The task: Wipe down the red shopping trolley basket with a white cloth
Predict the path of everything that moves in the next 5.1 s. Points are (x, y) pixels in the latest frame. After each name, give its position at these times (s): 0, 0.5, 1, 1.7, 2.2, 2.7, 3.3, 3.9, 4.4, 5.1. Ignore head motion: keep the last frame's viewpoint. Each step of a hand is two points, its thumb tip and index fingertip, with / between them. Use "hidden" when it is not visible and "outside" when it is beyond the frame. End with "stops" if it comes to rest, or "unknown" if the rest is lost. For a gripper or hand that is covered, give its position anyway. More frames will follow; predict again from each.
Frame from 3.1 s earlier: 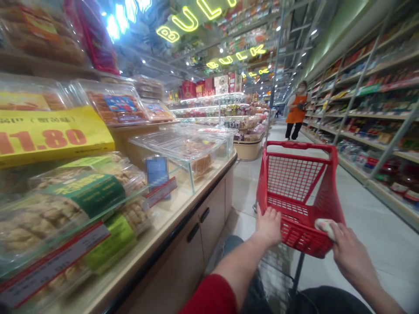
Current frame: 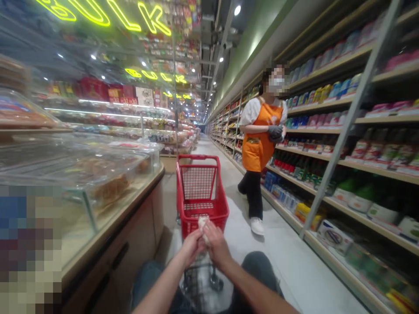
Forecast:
white cloth: (204, 224) (221, 225) (219, 233) (216, 221) (202, 241) (194, 228) (206, 223) (218, 223) (227, 220) (206, 234)
left hand: (205, 232)/(207, 230) (210, 253)/(211, 235) (222, 239)/(223, 238) (194, 257)/(193, 237) (202, 242)/(205, 241) (189, 237)/(193, 239) (191, 257)/(192, 237) (204, 257)/(208, 234) (210, 252)/(216, 232) (193, 255)/(198, 235)
right hand: (209, 242)/(204, 226) (225, 242)/(217, 231) (227, 245)/(222, 231) (217, 239)/(213, 226) (206, 256)/(201, 239) (195, 243)/(189, 236) (206, 239)/(201, 231) (220, 237)/(214, 227) (227, 234)/(223, 222) (208, 247)/(202, 238)

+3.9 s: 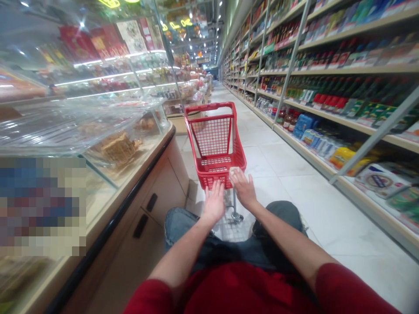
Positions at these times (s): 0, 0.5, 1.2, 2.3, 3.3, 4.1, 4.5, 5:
white cloth: (234, 174) (243, 170) (221, 183) (227, 185) (237, 185) (241, 168) (259, 167) (270, 164)
left hand: (221, 202)/(223, 184) (226, 198)/(231, 182) (210, 201)/(213, 184) (214, 200)/(216, 184) (218, 192)/(222, 176) (221, 186)/(222, 176) (233, 182)/(235, 165) (218, 172)/(224, 156)
right hand: (236, 186)/(229, 178) (244, 182)/(239, 172) (225, 194)/(218, 187) (233, 194)/(224, 186) (244, 191)/(236, 181) (247, 174)/(239, 166) (259, 171)/(253, 163) (270, 173)/(266, 161)

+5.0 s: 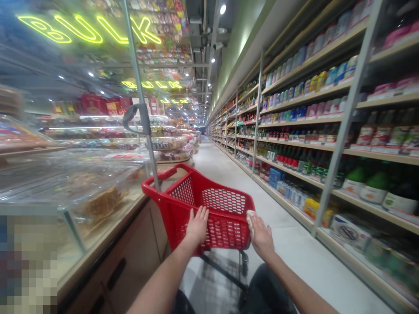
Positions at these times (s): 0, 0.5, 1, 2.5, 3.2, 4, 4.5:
red shopping trolley: (206, 214) (198, 217) (198, 217) (197, 222) (200, 218) stops
white cloth: (251, 219) (235, 212) (236, 210) (168, 203) (177, 213) (172, 205) (170, 204)
left hand: (203, 228)/(209, 210) (188, 233)/(193, 211) (189, 235)/(193, 213) (159, 226)/(162, 206) (174, 211)/(181, 205) (174, 215)/(179, 204) (172, 215)/(176, 202)
right hand: (252, 228)/(247, 215) (239, 224)/(232, 209) (237, 221)/(231, 209) (170, 219)/(164, 204) (208, 230)/(208, 212) (218, 232)/(216, 215) (219, 232)/(216, 215)

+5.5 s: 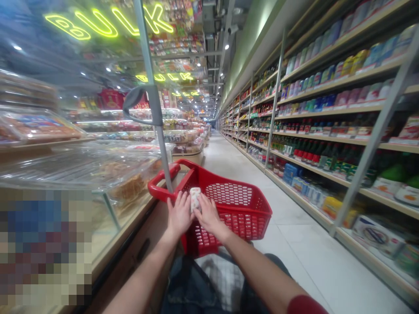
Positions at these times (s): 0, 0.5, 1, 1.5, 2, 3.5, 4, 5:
white cloth: (195, 198) (193, 195) (209, 200) (229, 203) (252, 205) (215, 205) (186, 192) (216, 201)
left hand: (192, 210)/(191, 196) (188, 214)/(192, 196) (199, 216)/(199, 199) (199, 216)/(200, 198) (198, 217)/(200, 199) (179, 213)/(176, 195) (173, 212)/(174, 194) (205, 214)/(207, 200)
right hand: (196, 210)/(196, 197) (196, 208)/(190, 194) (212, 213)/(206, 200) (236, 214)/(230, 200) (257, 214)/(251, 202) (224, 212)/(219, 199) (194, 205)/(187, 193) (226, 215)/(216, 201)

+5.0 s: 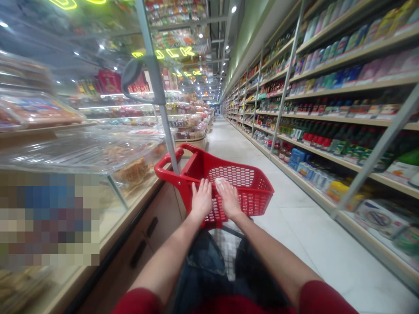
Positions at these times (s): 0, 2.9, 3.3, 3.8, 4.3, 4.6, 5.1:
white cloth: (219, 184) (263, 202) (249, 209) (238, 202) (250, 202) (263, 200) (250, 197)
left hand: (209, 196)/(211, 183) (243, 214)/(249, 195) (223, 221)/(228, 206) (240, 207)/(242, 205) (253, 208)/(257, 211) (245, 224)/(243, 206) (234, 217)/(238, 202)
right hand: (229, 197)/(219, 184) (268, 212)/(262, 198) (256, 219)/(247, 209) (245, 217)/(240, 200) (256, 215)/(252, 200) (265, 210)/(259, 198) (251, 208)/(245, 197)

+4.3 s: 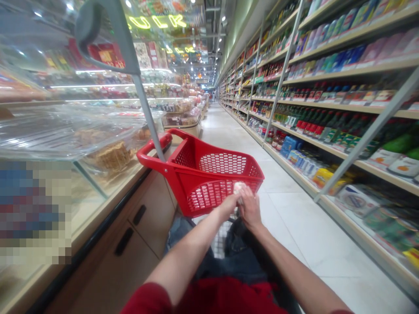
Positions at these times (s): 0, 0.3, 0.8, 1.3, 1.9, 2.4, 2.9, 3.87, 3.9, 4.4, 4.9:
white cloth: (238, 189) (252, 186) (239, 184) (229, 184) (215, 188) (206, 184) (195, 184) (186, 172) (188, 173) (208, 175) (224, 178)
left hand: (242, 195)/(245, 198) (233, 210)/(232, 193) (223, 204)/(227, 190) (216, 203)/(219, 188) (200, 203)/(205, 188) (192, 201)/(195, 187) (182, 201)/(185, 184) (170, 201)/(169, 182) (172, 201)/(171, 182) (190, 199)/(192, 181) (205, 198)/(210, 183)
right hand: (244, 201)/(241, 187) (254, 196)/(248, 185) (240, 194)/(235, 184) (231, 194)/(224, 184) (219, 200)/(212, 190) (209, 196)/(202, 187) (199, 194)/(191, 186) (190, 186)/(181, 177) (192, 185)/(183, 176) (210, 187)/(204, 177) (226, 189)/(220, 179)

